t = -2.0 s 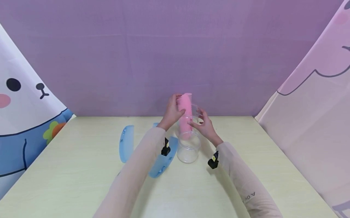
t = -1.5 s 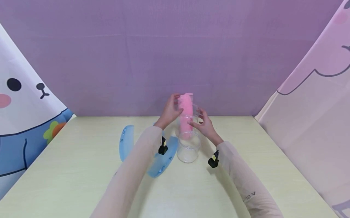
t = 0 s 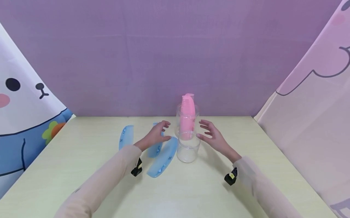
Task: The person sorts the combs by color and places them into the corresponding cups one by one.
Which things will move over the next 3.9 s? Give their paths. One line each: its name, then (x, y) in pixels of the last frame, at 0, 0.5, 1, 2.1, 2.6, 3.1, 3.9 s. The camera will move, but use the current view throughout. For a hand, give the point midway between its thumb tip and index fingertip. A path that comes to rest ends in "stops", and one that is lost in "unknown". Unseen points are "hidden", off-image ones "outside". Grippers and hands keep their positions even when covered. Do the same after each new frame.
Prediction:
blue comb: (164, 158) (164, 158) (164, 158) (163, 158) (164, 157) (164, 155) (163, 146)
left hand: (169, 130) (171, 141) (172, 145) (174, 147) (172, 143) (169, 138) (166, 129)
right hand: (199, 128) (195, 139) (192, 142) stops

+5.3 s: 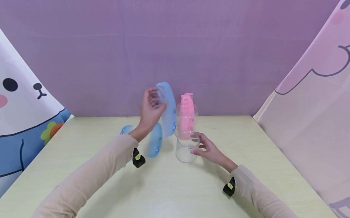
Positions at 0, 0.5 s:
blue comb: (168, 109) (177, 110)
left hand: (160, 96) (169, 98)

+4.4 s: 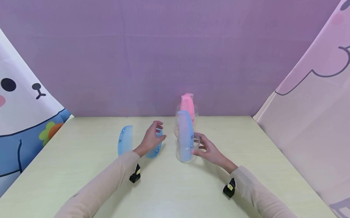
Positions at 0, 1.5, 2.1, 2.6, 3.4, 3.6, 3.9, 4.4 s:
blue comb: (157, 144) (156, 141) (156, 140) (156, 140) (157, 139) (158, 138) (158, 134) (160, 127)
left hand: (163, 130) (158, 131) (158, 131) (157, 131) (152, 127) (152, 126) (153, 122) (154, 115)

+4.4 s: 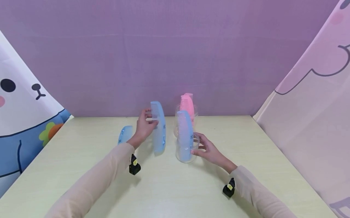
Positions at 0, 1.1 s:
blue comb: (159, 127) (165, 109)
left hand: (153, 115) (156, 101)

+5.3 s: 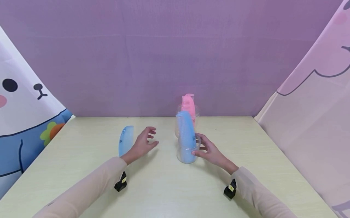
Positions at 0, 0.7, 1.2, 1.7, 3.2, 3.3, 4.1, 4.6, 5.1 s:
blue comb: (126, 144) (126, 144) (126, 144) (126, 145) (124, 145) (124, 145) (124, 144) (128, 139) (134, 134)
left hand: (156, 135) (135, 131) (127, 129) (127, 130) (127, 131) (127, 131) (126, 126) (126, 121) (131, 116)

